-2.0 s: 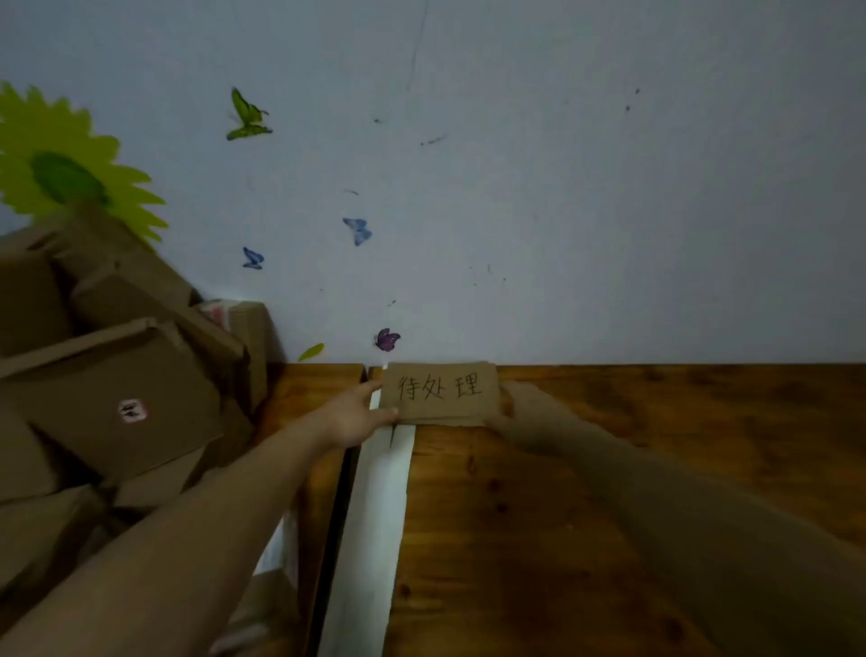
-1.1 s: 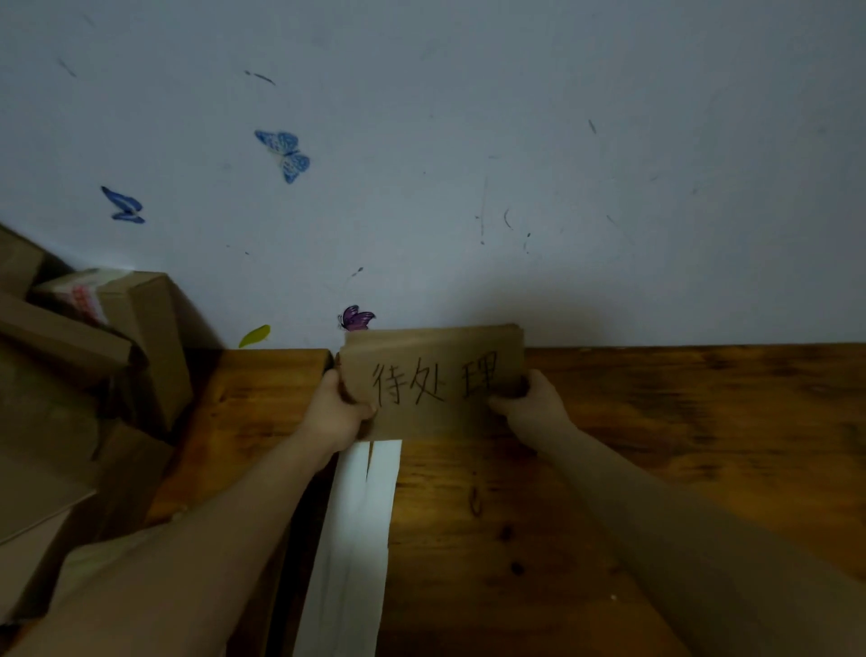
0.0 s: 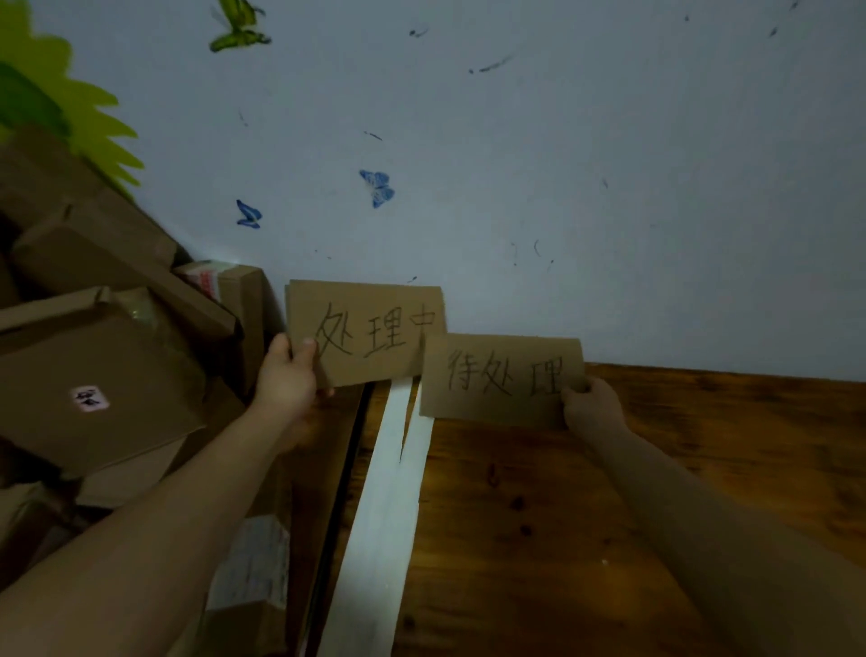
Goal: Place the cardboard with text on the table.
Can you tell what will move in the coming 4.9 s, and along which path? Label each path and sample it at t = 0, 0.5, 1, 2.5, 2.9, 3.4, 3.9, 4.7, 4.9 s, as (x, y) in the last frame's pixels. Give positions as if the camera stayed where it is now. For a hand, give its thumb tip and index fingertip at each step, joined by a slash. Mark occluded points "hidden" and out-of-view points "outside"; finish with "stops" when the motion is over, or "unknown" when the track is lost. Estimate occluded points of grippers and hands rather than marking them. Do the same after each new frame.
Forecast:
cardboard sign reading 待处理: (501, 379) (508, 397) (504, 378) stops
cardboard sign reading 处理中: (365, 332) (371, 345) (449, 356) (677, 396) stops
cardboard sign reading 已完成: hidden hidden hidden (583, 367) (651, 383) outside outside outside outside
left hand: (306, 336)/(315, 333) (317, 356)/(320, 346) (379, 357)/(389, 349) (524, 378)/(514, 367) (585, 389)/(579, 383) (716, 354)/(715, 360) (841, 381)/(832, 383) outside outside
right hand: (564, 387)/(572, 377) (517, 429)/(523, 398) (500, 359)/(507, 350) (703, 435)/(693, 404) (725, 385)/(696, 398) outside outside outside outside

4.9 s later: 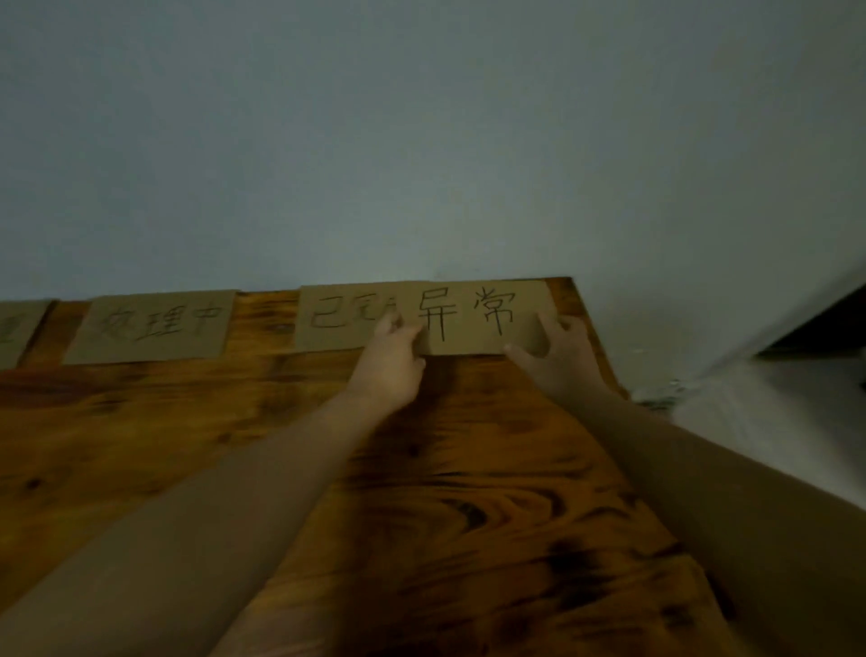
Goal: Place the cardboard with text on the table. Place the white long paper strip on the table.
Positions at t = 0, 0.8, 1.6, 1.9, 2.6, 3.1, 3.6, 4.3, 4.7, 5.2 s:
cardboard sign reading 已完成: (352, 316) (377, 312) (349, 318) (339, 321) stops
cardboard sign reading 异常: (480, 317) (542, 308) hidden hidden hidden (540, 301) stops
left hand: (420, 356)/(418, 313) (498, 311)/(468, 281) outside outside outside outside outside outside outside outside
right hand: (505, 344)/(542, 308) (536, 303)/(554, 272) outside outside outside outside outside outside outside outside

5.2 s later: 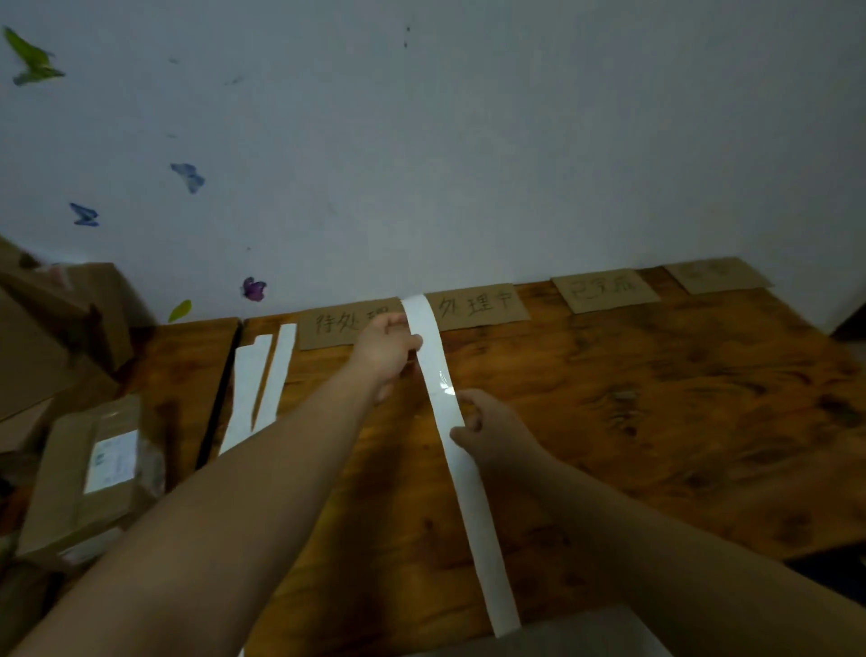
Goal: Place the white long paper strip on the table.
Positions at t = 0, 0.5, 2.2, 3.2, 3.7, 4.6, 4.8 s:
long white paper strip: hidden hidden (238, 533) (526, 394) (607, 368) (619, 407) (629, 388)
left hand: (419, 337)/(413, 319) (428, 372)/(428, 351) (215, 539)/(213, 527) (500, 301)/(485, 283) (589, 275)/(575, 254) (614, 372)/(591, 348) (586, 358)/(559, 335)
right hand: (450, 430)/(452, 393) (456, 442)/(449, 415) (244, 580)/(248, 583) (558, 416)/(550, 409) (632, 378)/(626, 372) (661, 433)/(636, 418) (645, 410)/(625, 401)

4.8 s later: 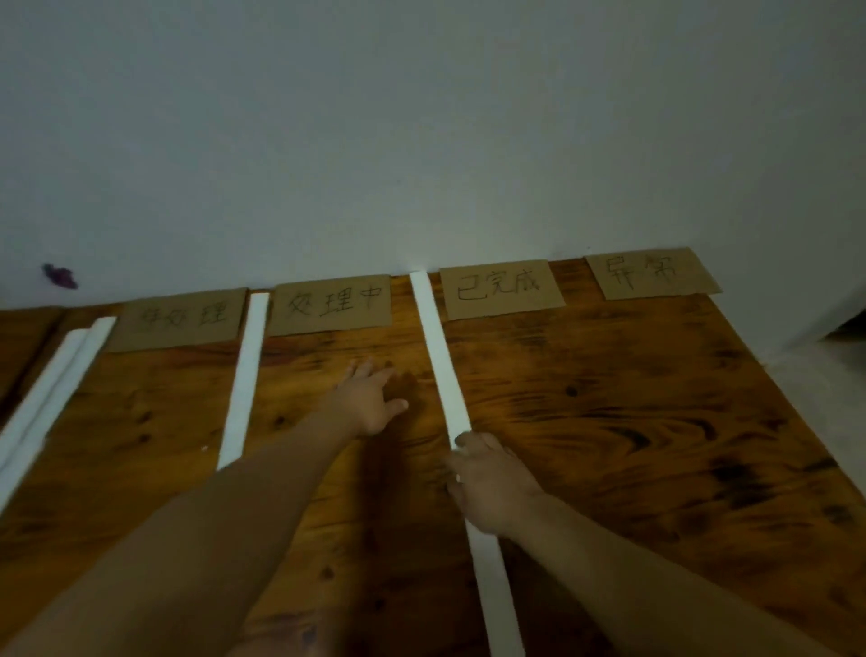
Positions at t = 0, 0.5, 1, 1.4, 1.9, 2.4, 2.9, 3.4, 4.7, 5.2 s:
long white paper strip: (460, 433) (394, 393) stops
long white paper strip: hidden (38, 495) (38, 495) (38, 495) (30, 549) (22, 559) (6, 563) (59, 544) (430, 567) (631, 449)
left hand: (406, 395)/(390, 358) outside outside outside outside outside outside outside (365, 405)/(369, 369) (606, 294)/(607, 285)
right hand: (448, 477)/(440, 456) (111, 506)/(135, 464) outside outside outside outside outside outside/(14, 638) outside (657, 488)/(653, 477)

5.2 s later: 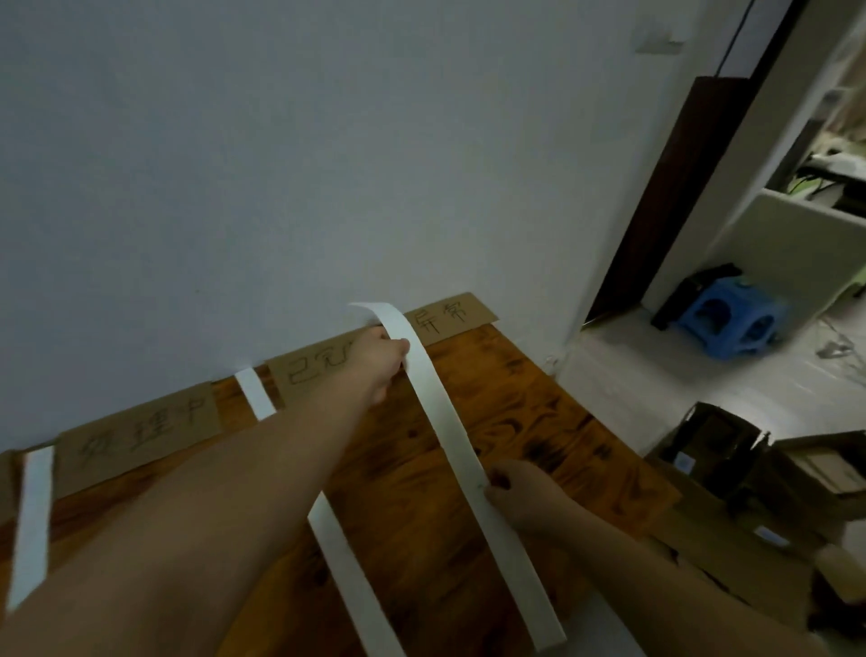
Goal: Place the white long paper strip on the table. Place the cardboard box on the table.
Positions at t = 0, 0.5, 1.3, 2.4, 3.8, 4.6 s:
long white paper strip: (461, 461) (492, 436) (501, 437) hidden (241, 512) (241, 512)
left hand: (404, 347)/(405, 339) (456, 364)/(424, 338) (451, 414)/(410, 390) unknown
right hand: (481, 482)/(480, 476) (516, 440)/(499, 420) (495, 448)/(475, 426) unknown

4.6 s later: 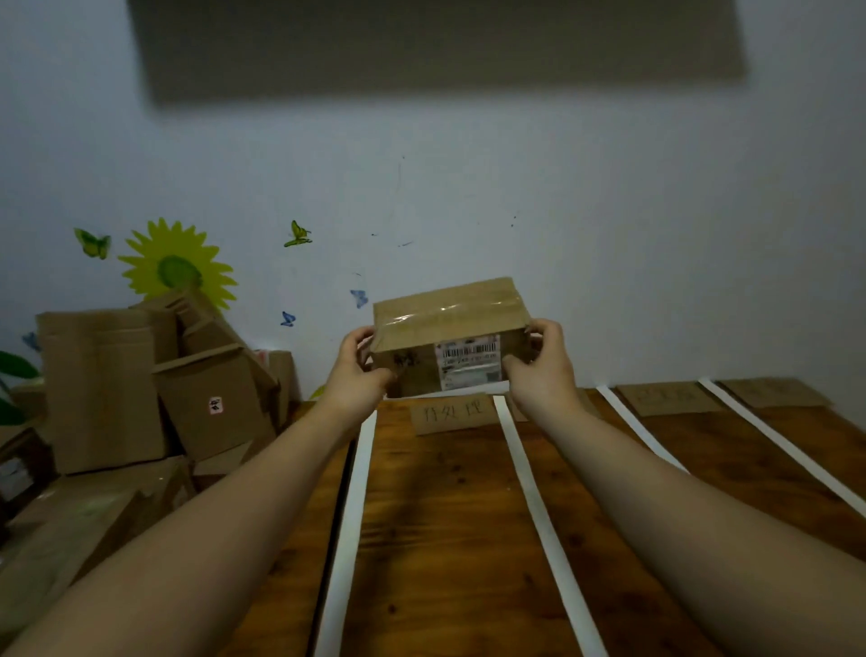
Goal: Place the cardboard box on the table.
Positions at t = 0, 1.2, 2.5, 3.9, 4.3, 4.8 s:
small cardboard box with white labels: (451, 339) (787, 391) outside outside hidden hidden
left hand: (395, 370)/(376, 326) (721, 401)/(684, 344) outside/(841, 400) (717, 398)/(663, 383) (530, 486)/(459, 464) (197, 566)/(126, 556)
right hand: (509, 352)/(518, 322) (825, 423)/outside outside (779, 370)/(753, 357) (600, 415)/(570, 386) (312, 475)/(308, 449)

